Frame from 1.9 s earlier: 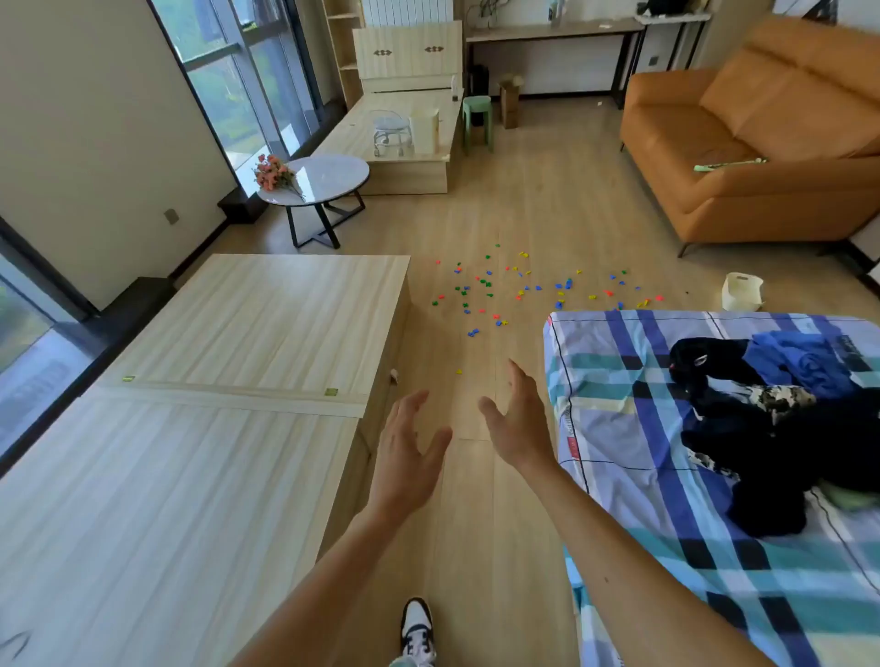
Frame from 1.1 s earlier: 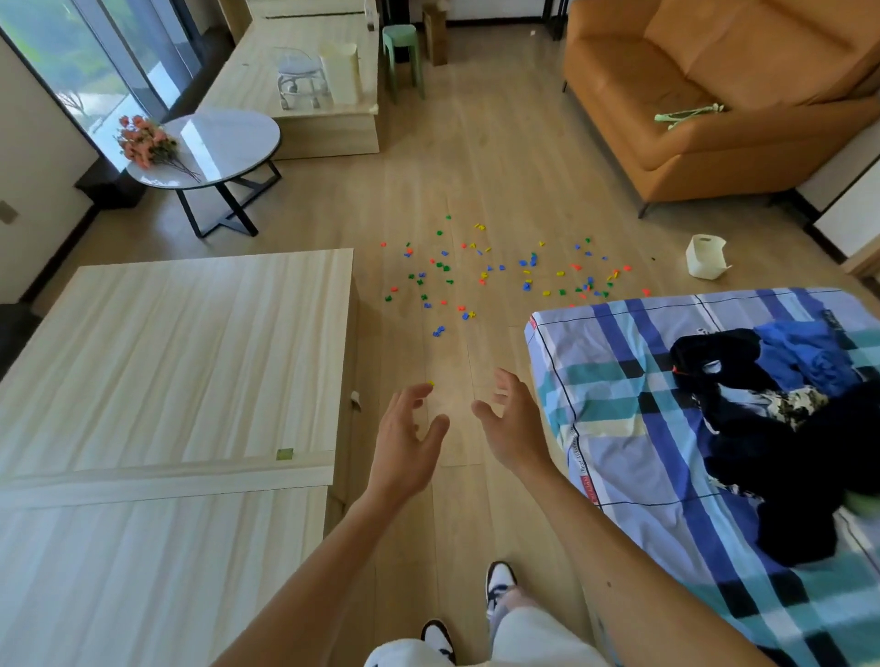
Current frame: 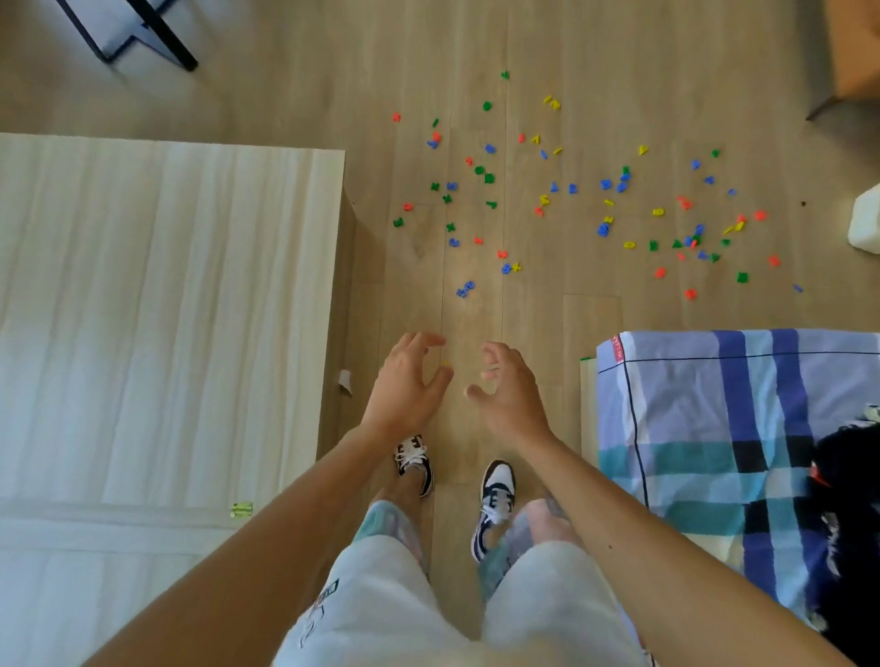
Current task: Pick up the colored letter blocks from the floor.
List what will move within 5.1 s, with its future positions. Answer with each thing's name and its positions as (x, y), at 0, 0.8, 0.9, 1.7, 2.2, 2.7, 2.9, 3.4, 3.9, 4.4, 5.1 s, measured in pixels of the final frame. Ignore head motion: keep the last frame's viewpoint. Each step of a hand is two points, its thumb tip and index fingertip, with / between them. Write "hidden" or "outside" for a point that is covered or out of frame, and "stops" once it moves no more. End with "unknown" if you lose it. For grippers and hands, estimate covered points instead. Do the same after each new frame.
yellow V-shaped block: (446, 368) (446, 368) (446, 368) (445, 334) (444, 312) (441, 314) (442, 314) (449, 300) (457, 286) hidden hidden
blue number 5 block: (462, 293) (462, 293) (462, 293) (462, 293) (462, 293) (462, 293) (459, 295) (442, 305) (460, 291) (464, 270) hidden
blue number 5 block: (469, 285) (469, 285) (469, 285) (469, 285) (469, 285) (467, 289) (467, 292) (449, 302) (462, 287) (466, 267) hidden
blue number 8 block: (506, 268) (506, 268) (506, 268) (506, 268) (506, 268) (506, 268) (506, 268) (506, 268) (509, 267) (506, 272) (488, 224)
yellow plus block: (517, 267) (517, 267) (517, 267) (517, 267) (517, 267) (517, 267) (517, 267) (517, 267) (515, 267) (504, 250) (487, 222)
left hand: (447, 366)/(445, 342) (440, 327)/(448, 319) (442, 327)/(449, 319) (442, 320)/(448, 316) (439, 297)/(454, 308) (435, 297)/(451, 306) (436, 297)/(451, 306) (438, 287)/(454, 295) (462, 273)/(465, 282) (469, 250)/(472, 263) (487, 210)/(500, 221)
right hand: (468, 386)/(481, 346) (453, 359)/(448, 350) (452, 364)/(447, 357) (449, 366)/(449, 364) (451, 308)/(451, 301) (463, 292)/(461, 284) (462, 292)/(461, 288) (447, 306)/(442, 301) (505, 270)/(513, 264) (509, 274)/(506, 263) (488, 225)/(485, 218)

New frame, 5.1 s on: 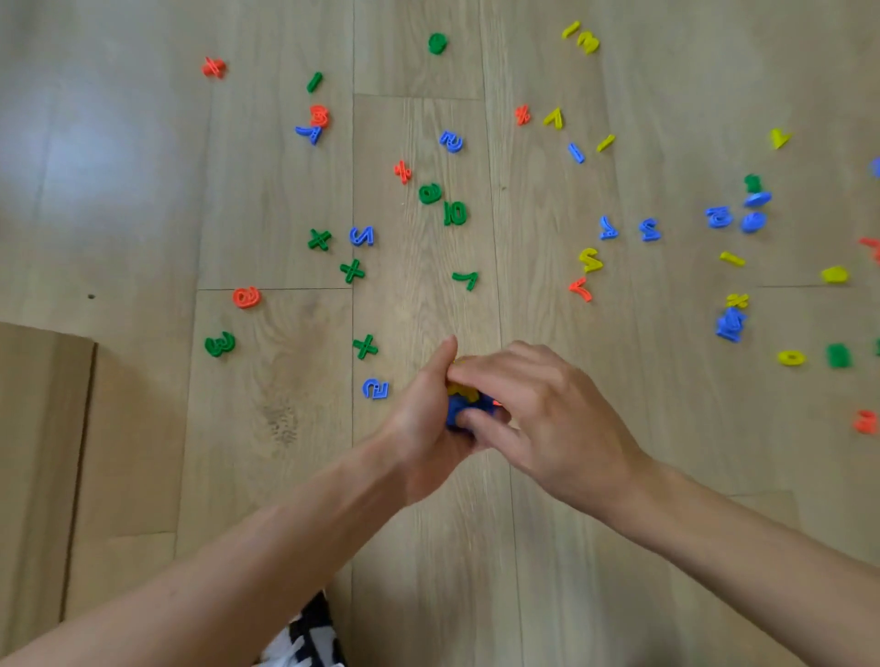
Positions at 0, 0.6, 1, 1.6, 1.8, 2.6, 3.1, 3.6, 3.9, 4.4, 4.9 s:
yellow plus block: (463, 392) hidden hidden hidden hidden (357, 372) (326, 348) (295, 353) (288, 343) (276, 335) (280, 334)
red number 2 block: (503, 410) (503, 410) (497, 411) (426, 381) (427, 378) (398, 335) (328, 326) (301, 338) (295, 328) (283, 320) (285, 318)
blue number 5 block: (375, 389) (375, 389) (381, 391) (372, 338) (373, 341) (381, 357) hidden hidden hidden hidden hidden
red multiplication sign block: (439, 379) (439, 379) (439, 379) hidden hidden (408, 335) hidden hidden hidden hidden hidden
green plus block: (364, 347) (364, 347) (364, 347) (374, 351) (377, 350) (389, 349) (331, 310) (298, 323) (292, 313) (280, 305) (280, 305)
green plus block: (352, 271) (352, 271) (352, 271) (352, 271) (352, 271) (352, 271) (352, 271) (352, 271) (354, 254) (309, 241) (323, 231)
blue number 2 block: (362, 237) (362, 237) (362, 237) (362, 237) (362, 237) (362, 237) (362, 237) (358, 248) (365, 239) (317, 230) (329, 220)
left hand: (458, 338)/(506, 377) (400, 377)/(381, 386) (390, 391)/(366, 380) (370, 336)/(350, 333) (358, 334)/(357, 336) (390, 335)/(401, 357) (324, 285)/(347, 308) (290, 302)/(313, 321) (284, 290)/(307, 310) (270, 280)/(295, 302) (275, 281)/(296, 304)
right hand: (467, 410)/(457, 377) (507, 426)/(507, 404) (497, 419)/(496, 406) (429, 386)/(434, 375) (434, 381)/(438, 373) (395, 340)/(399, 333) (327, 328)/(332, 323) (341, 278)/(346, 254) (347, 270)/(351, 252) (302, 256)/(305, 238) (314, 232)/(312, 221)

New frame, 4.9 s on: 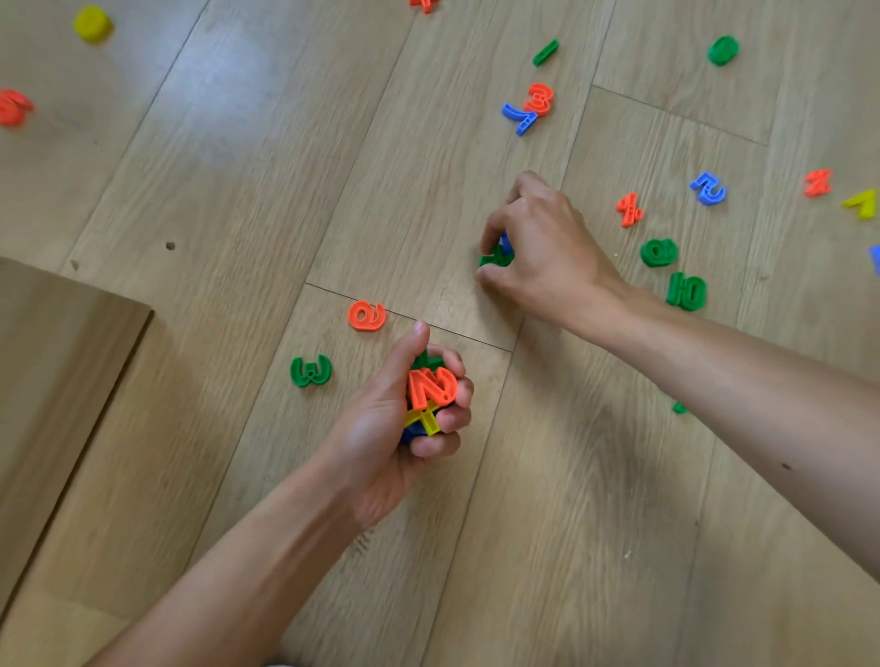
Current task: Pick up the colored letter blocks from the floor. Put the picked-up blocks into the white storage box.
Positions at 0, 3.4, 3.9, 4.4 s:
yellow plus block: (424, 419) hidden hidden outside
red number 2 block: (432, 388) hidden hidden outside
green plus block: (428, 362) hidden hidden outside
green plus block: (498, 257) hidden hidden outside
blue number 2 block: (505, 243) hidden hidden outside
green plus block: (488, 260) hidden hidden outside

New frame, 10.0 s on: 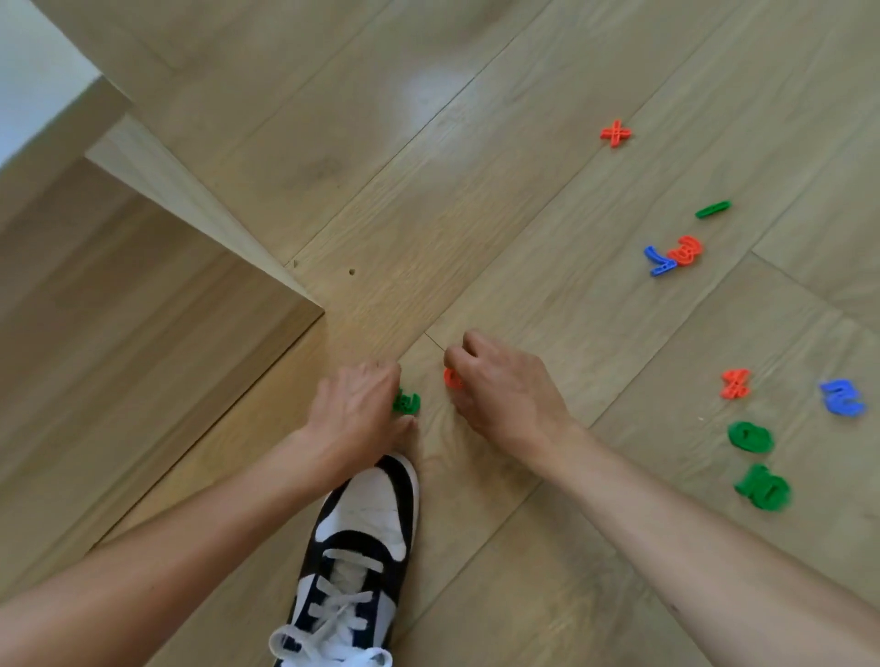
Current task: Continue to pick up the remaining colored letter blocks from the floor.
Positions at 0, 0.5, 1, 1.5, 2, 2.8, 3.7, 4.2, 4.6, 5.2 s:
yellow number 0 block: hidden (475, 350) (543, 291) (568, 297) (572, 290) (539, 219) (567, 233) (574, 256) (629, 285) hidden
green number 3 block: (407, 403) (489, 334) (547, 282) (579, 298) (581, 288) (549, 209) hidden hidden hidden hidden
red number 9 block: (451, 377) (505, 310) (560, 269) (582, 282) (582, 274) hidden hidden hidden hidden hidden
red number 3 block: (685, 250) (685, 250) (685, 250) (685, 250) (669, 243) (554, 190) hidden hidden hidden hidden
blue number 7 block: (660, 261) (660, 261) (660, 261) (660, 261) (663, 250) (548, 211) (578, 226) (584, 250) (642, 282) (674, 424)
red plus block: (616, 133) (616, 133) (616, 133) (616, 133) (616, 133) (616, 133) (589, 201) (598, 234) (661, 263) (698, 413)
green bar block: (712, 209) (712, 209) (712, 209) (712, 209) (712, 209) hidden hidden (710, 211) (691, 228) (738, 421)
left hand: (420, 403)/(394, 385) (488, 321)/(503, 349) (572, 233)/(587, 266) (594, 247)/(612, 277) (592, 241)/(611, 270) (563, 158)/(574, 178) (603, 162)/(616, 190) (624, 196)/(623, 224) (687, 207)/(705, 249) (759, 393)/(748, 418)
right hand: (452, 372)/(458, 370) (507, 316)/(505, 299) (650, 234)/(669, 224) (656, 258)/(675, 226) (662, 247)/(663, 227) (605, 130)/(610, 107) (591, 197)/(592, 192) (719, 213)/(702, 209) (698, 241)/(708, 231) (770, 413)/(806, 378)

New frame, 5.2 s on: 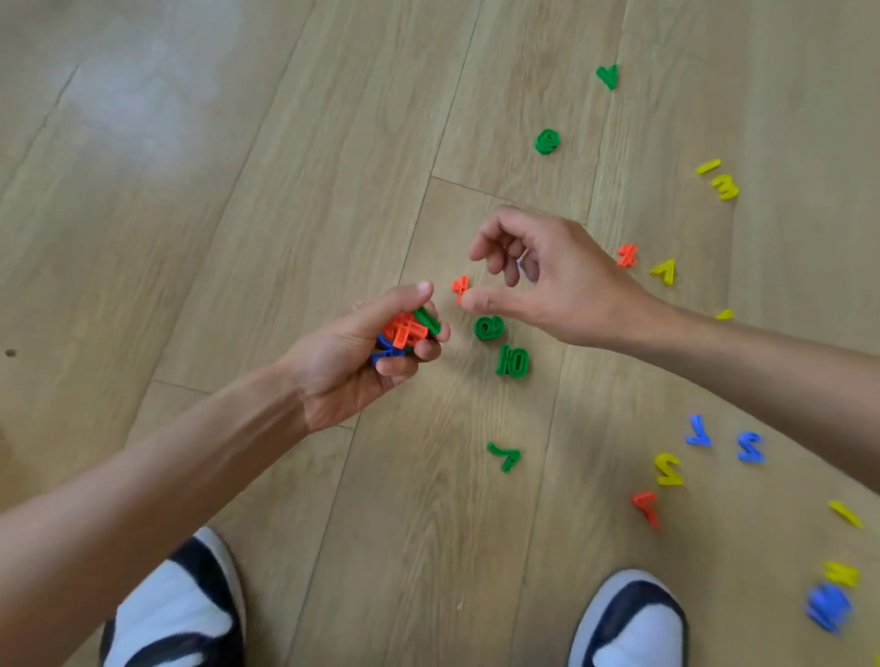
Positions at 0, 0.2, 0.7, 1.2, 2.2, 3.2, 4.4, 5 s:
yellow number 0 block: hidden hidden hidden (396, 378) (367, 383) (371, 367) hidden hidden
blue number 7 block: (386, 349) (392, 370) (397, 381) (387, 378) (368, 374) (370, 359) hidden hidden
red plus block: (406, 330) (410, 351) (415, 361) hidden hidden hidden hidden hidden
green bar block: (428, 322) (428, 346) (434, 355) hidden hidden hidden hidden hidden
green number 9 block: (490, 327) (490, 327) (492, 323) (412, 330) (388, 339) (394, 336) (424, 346) (529, 424)
green number 10 block: (513, 362) (513, 362) (510, 342) (430, 353) (399, 361) (401, 352) (426, 373) (511, 449)
green number 7 block: (505, 457) (505, 457) (505, 457) (505, 457) (490, 460) (459, 272) (385, 402) (470, 460)
red division sign block: (461, 286) (461, 286) (461, 286) (461, 286) (461, 286) hidden (397, 365) (482, 421)
blue number 5 block: (533, 262) (533, 262) (533, 262) (533, 262) (533, 262) hidden (532, 262) (672, 490)
left hand: (434, 291)/(438, 315) (434, 313)/(444, 338) (439, 322)/(443, 346) (428, 313)/(458, 328) (403, 320)/(413, 338) (400, 306)/(418, 319) (430, 327)/(450, 351) (540, 408)/(554, 441)
right hand: (458, 302)/(475, 262) (504, 382)/(473, 306) (494, 352)/(475, 316) (401, 371)/(397, 319) (503, 472)/(499, 457) (463, 276)/(456, 272) (533, 262)/(538, 260) (669, 505)/(682, 505)

